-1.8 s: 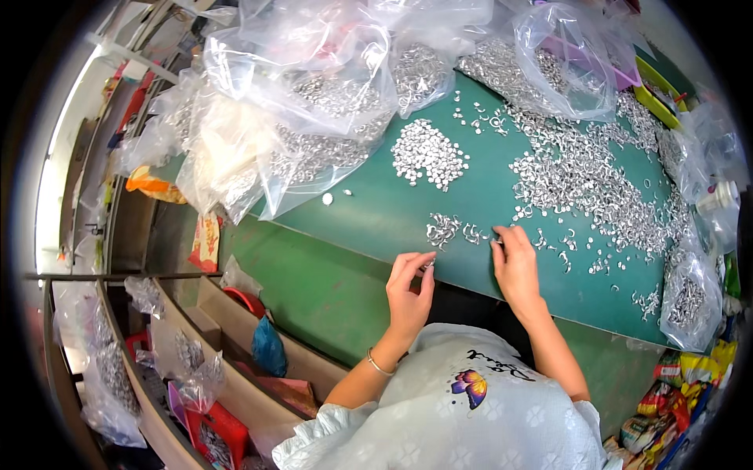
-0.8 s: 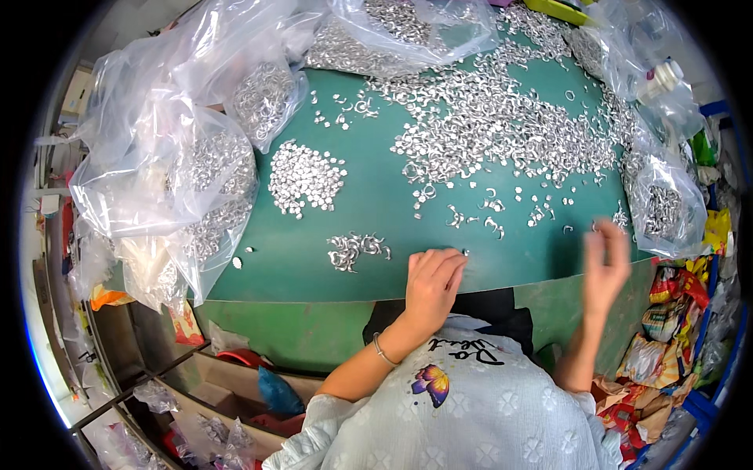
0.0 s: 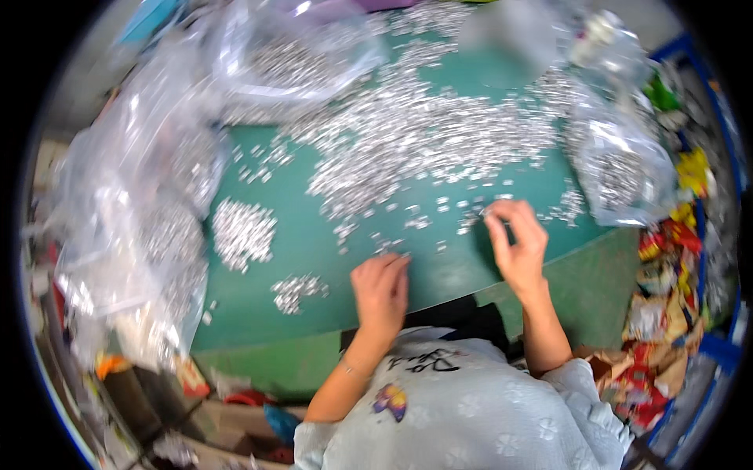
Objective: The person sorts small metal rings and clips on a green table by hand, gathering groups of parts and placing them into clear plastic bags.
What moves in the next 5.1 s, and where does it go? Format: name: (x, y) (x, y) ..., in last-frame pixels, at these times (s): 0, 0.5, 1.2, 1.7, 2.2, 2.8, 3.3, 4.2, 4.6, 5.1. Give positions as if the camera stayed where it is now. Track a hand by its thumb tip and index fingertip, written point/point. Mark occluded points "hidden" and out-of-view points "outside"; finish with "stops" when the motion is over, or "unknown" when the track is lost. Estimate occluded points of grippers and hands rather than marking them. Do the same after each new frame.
left hand: (402, 269)/(406, 261) (395, 264)/(390, 236) (399, 270)/(393, 241) (387, 259)/(385, 251) (399, 274)/(396, 252) (389, 275)/(390, 261) (439, 270)/(444, 249) (422, 270)/(423, 256) (424, 274)/(419, 245) (405, 286)/(389, 246)
right hand: (496, 213)/(501, 208) (522, 205)/(528, 187) (452, 238)/(450, 228) (441, 256)/(440, 243) (424, 271)/(413, 250) (436, 282)/(426, 273) (518, 222)/(518, 219) (485, 232)/(495, 218) (502, 226)/(508, 213) (449, 264)/(447, 247)

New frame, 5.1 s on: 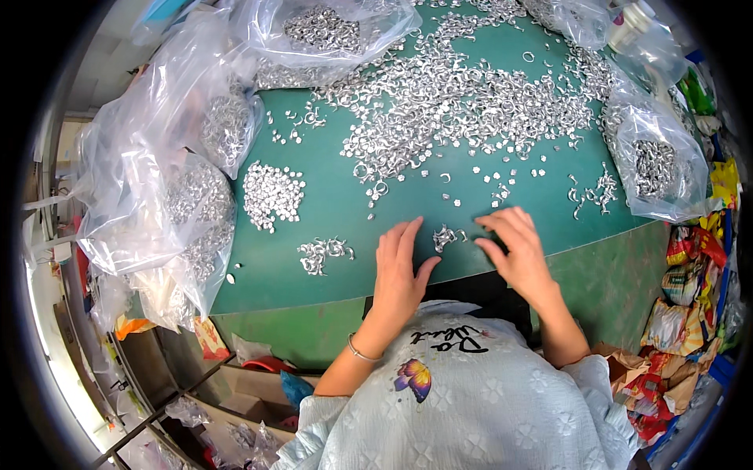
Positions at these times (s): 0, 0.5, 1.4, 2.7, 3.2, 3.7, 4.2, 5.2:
left hand: (434, 260)/(421, 217) (456, 247)/(457, 225) (484, 206)/(495, 192) (545, 204)/(561, 190) (555, 200)/(564, 194) (533, 194)/(540, 178) (452, 214)/(448, 195) (375, 258)/(370, 244)
right hand: (480, 241)/(480, 223) (514, 200)/(507, 181) (565, 192)/(569, 188) (570, 204)/(579, 203) (600, 208)/(610, 197) (561, 198)/(572, 173) (520, 210)/(530, 201) (523, 220)/(524, 211)

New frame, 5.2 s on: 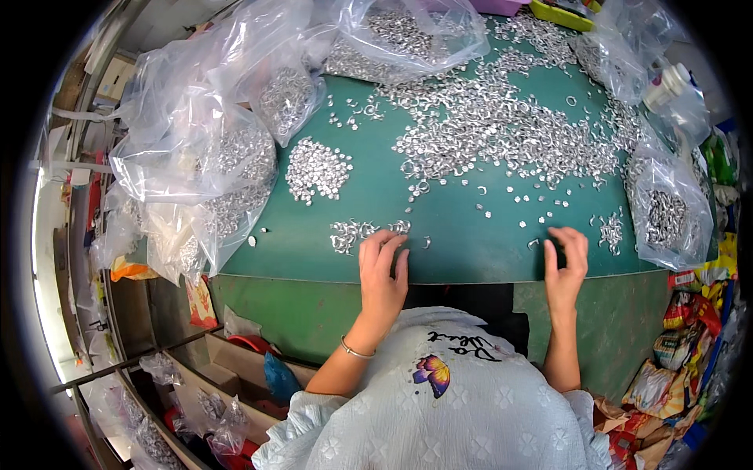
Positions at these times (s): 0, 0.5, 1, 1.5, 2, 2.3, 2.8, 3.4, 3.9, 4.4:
bunch of curved silver clips: (359, 234) (385, 234) (376, 241) (367, 250) (387, 293) (401, 298) (388, 284) (372, 262) (375, 261) (386, 229)
clear open bag of curved metal clips: (404, 38) (404, 38) (404, 38) (404, 38) (404, 38) (404, 38) (404, 38) (402, 45) (409, 57) (409, 53)
left hand: (402, 251)/(401, 235) (363, 237)/(358, 215) (379, 265)/(349, 230) (389, 298)/(413, 298) (397, 273)/(418, 276) (407, 281)/(418, 289) (385, 260)/(400, 263) (366, 237)/(375, 250) (370, 234)/(378, 247) (377, 209)/(397, 201)
right hand: (542, 245)/(544, 236) (422, 239)/(419, 227) (399, 244)/(386, 229) (366, 259)/(353, 236) (394, 325)/(377, 317) (419, 287)/(412, 281) (459, 237)/(453, 215) (382, 110)/(358, 82) (404, 95)/(393, 71) (444, 93)/(431, 78)

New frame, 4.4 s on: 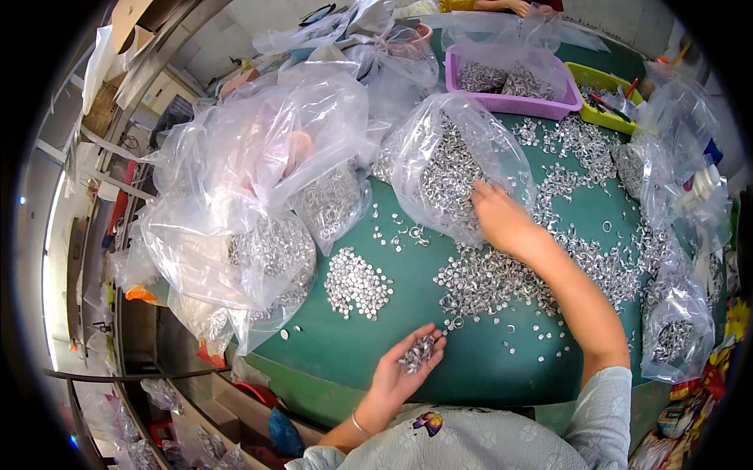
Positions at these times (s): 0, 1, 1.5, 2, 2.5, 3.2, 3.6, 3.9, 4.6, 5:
bunch of curved silver clips: (416, 352) (419, 158) hidden hidden hidden hidden hidden hidden hidden hidden
large clear bag of small silver parts: (251, 258) (251, 258) (251, 258) (251, 258) (257, 256) (265, 252) (269, 270) (281, 269) (289, 269) (276, 265)
left hand: (411, 334)/(429, 326) (400, 145)/(408, 136) (398, 138)/(408, 128) (431, 139)/(430, 123) (254, 264)/(248, 248) (267, 306)/(268, 301) (260, 303)/(263, 290) (268, 317)/(272, 317) (269, 297)/(271, 283) (284, 255)/(275, 227)
right hand: (486, 218)/(475, 198) (490, 248)/(486, 244) (499, 246)/(487, 242) (507, 240)/(491, 235) (515, 236)/(498, 233) (283, 308)/(259, 300) (311, 298)/(312, 292) (336, 282)/(324, 268) (339, 293)/(336, 288) (304, 277)/(287, 251)

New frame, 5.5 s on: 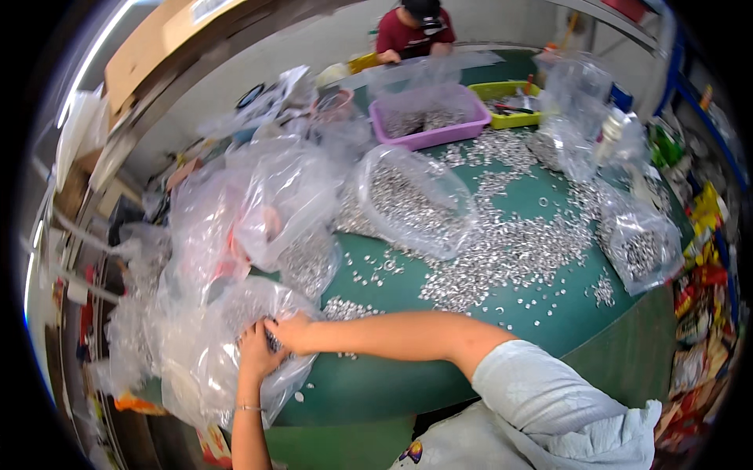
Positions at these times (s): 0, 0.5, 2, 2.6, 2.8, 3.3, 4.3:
clear zip bag of shiny metal pieces: (444, 113) (444, 113) (449, 84) (548, 172) (568, 233) (585, 282) (646, 321)
left hand: (288, 349)/(262, 318) (290, 357)/(272, 328) (415, 387)/(392, 378) (472, 341)/(453, 316) (513, 283)/(545, 269) (526, 322)/(565, 293) (626, 345)/(625, 325)
right hand: (292, 352)/(271, 324) (293, 348)/(278, 330) (467, 41)/(463, 48) (580, 90)/(563, 101) (629, 154)/(610, 167) (658, 228)/(624, 218) (660, 336)/(649, 326)

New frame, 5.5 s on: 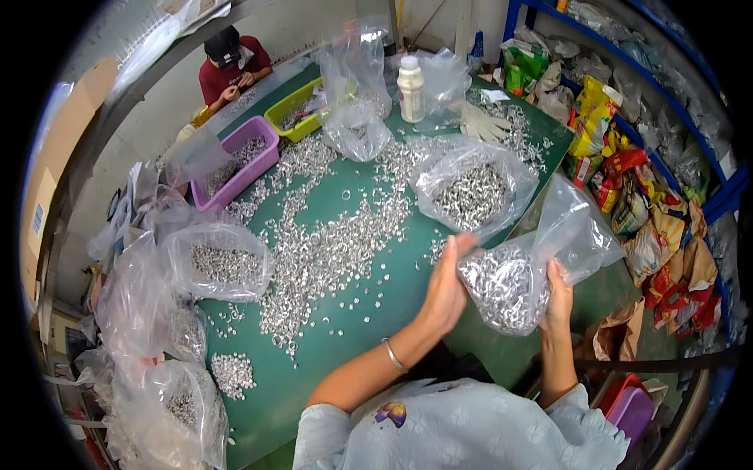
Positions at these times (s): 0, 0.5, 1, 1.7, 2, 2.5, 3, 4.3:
clear zip bag of shiny metal pieces: (524, 268) (478, 222) (474, 143) (473, 137) (480, 134) (480, 130) (479, 126) (470, 64)
left hand: (451, 238)/(466, 231) (438, 137)/(435, 139) (444, 104)/(447, 95) (437, 132)/(433, 122) (448, 122)/(440, 123) (471, 96)/(460, 99) (466, 85)/(453, 89) outside
right hand: (552, 259)/(540, 250) (486, 210)/(468, 217) (478, 120)/(466, 115) (484, 127)/(468, 120) (508, 127)/(488, 130) (509, 137)/(510, 143) (507, 126)/(520, 114) (505, 141)/(504, 146)

